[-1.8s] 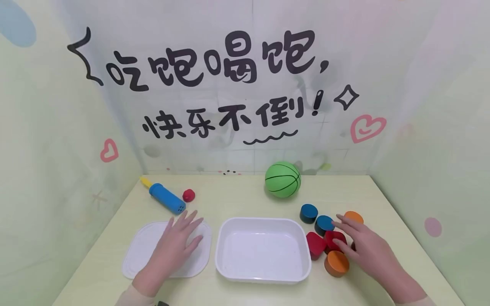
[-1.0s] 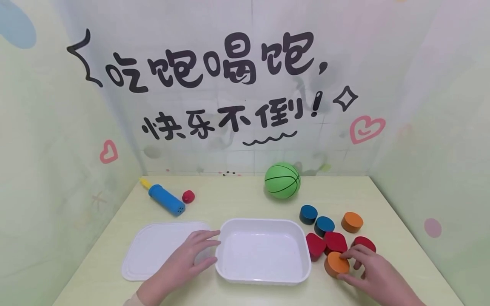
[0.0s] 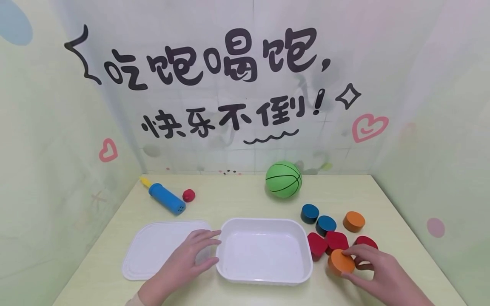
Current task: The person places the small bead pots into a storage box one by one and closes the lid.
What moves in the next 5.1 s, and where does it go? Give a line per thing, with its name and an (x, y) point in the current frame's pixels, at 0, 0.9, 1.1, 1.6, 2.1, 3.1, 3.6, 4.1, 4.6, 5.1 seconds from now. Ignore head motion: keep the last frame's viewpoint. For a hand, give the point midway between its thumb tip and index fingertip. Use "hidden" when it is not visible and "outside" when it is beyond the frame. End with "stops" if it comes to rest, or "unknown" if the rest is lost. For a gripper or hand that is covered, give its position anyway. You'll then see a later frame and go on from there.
orange round bead pot: (341, 263) (297, 244) (282, 243) (253, 243) (238, 238) stops
right hand: (342, 268) (297, 248) (283, 248) (252, 246) (237, 241) (237, 243) (268, 243) (312, 244) (337, 245) (342, 246)

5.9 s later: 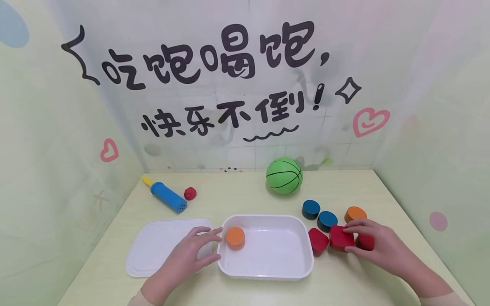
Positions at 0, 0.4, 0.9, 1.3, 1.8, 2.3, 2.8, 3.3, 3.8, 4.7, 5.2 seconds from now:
red square bead pot: (341, 239) (330, 231) (297, 236) (274, 246) (249, 254) (239, 260) stops
right hand: (347, 243) (336, 237) (301, 242) (277, 251) (250, 258) (240, 264) (240, 268) (245, 263) (269, 254) (328, 244) (323, 246)

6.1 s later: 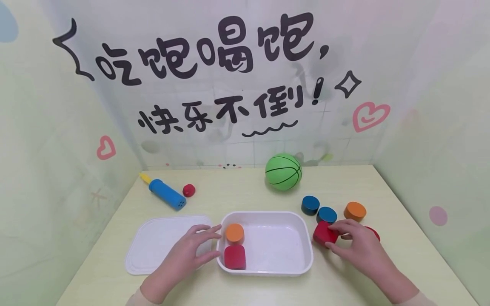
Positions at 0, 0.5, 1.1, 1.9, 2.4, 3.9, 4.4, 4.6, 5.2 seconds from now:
red square bead pot: (325, 235) (323, 219) (282, 226) (258, 230) stops
red round bead pot: (373, 234) (373, 234) (373, 234) (373, 234) (373, 234) (373, 234) (373, 234) (367, 238) (363, 238)
right hand: (329, 240) (329, 225) (286, 232) (261, 234) (258, 235) (353, 230) (372, 241) (370, 242) (365, 241)

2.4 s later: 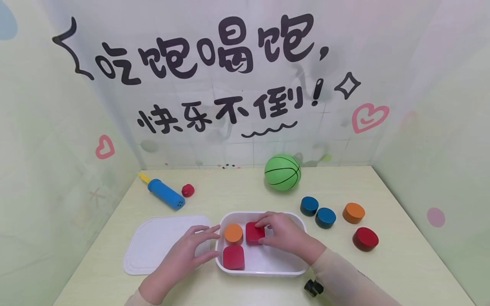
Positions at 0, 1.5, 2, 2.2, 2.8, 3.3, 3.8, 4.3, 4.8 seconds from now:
red round bead pot: (365, 239) (365, 239) (365, 239) (366, 240) (362, 239) (336, 236) (303, 238) (272, 249) (259, 256)
right hand: (257, 236) (351, 231) (370, 242) (369, 243) (364, 242) (337, 240) (305, 245) (272, 255) (258, 261)

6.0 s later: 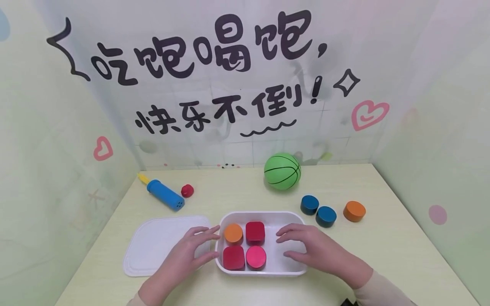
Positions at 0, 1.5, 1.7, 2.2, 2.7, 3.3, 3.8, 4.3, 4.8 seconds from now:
blue round bead pot: (325, 216) (326, 217) (326, 217) (328, 220) (321, 218) (290, 225) (279, 228) (275, 231) (275, 232)
right hand: (282, 252) (330, 221) (329, 220) (332, 223) (326, 223) (296, 232) (283, 233) (278, 237) (279, 235)

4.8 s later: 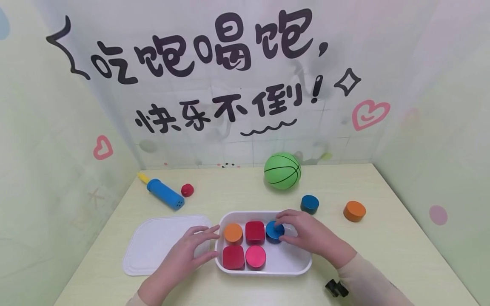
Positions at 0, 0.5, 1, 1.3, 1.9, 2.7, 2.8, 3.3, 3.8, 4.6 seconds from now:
blue round bead pot: (309, 204) (309, 204) (309, 204) (310, 204) (309, 204) (314, 208) (314, 211) (314, 219) (290, 246) (278, 256)
right hand: (279, 235) (294, 218) (307, 208) (311, 204) (313, 206) (318, 211) (318, 213) (320, 224) (296, 252) (281, 263)

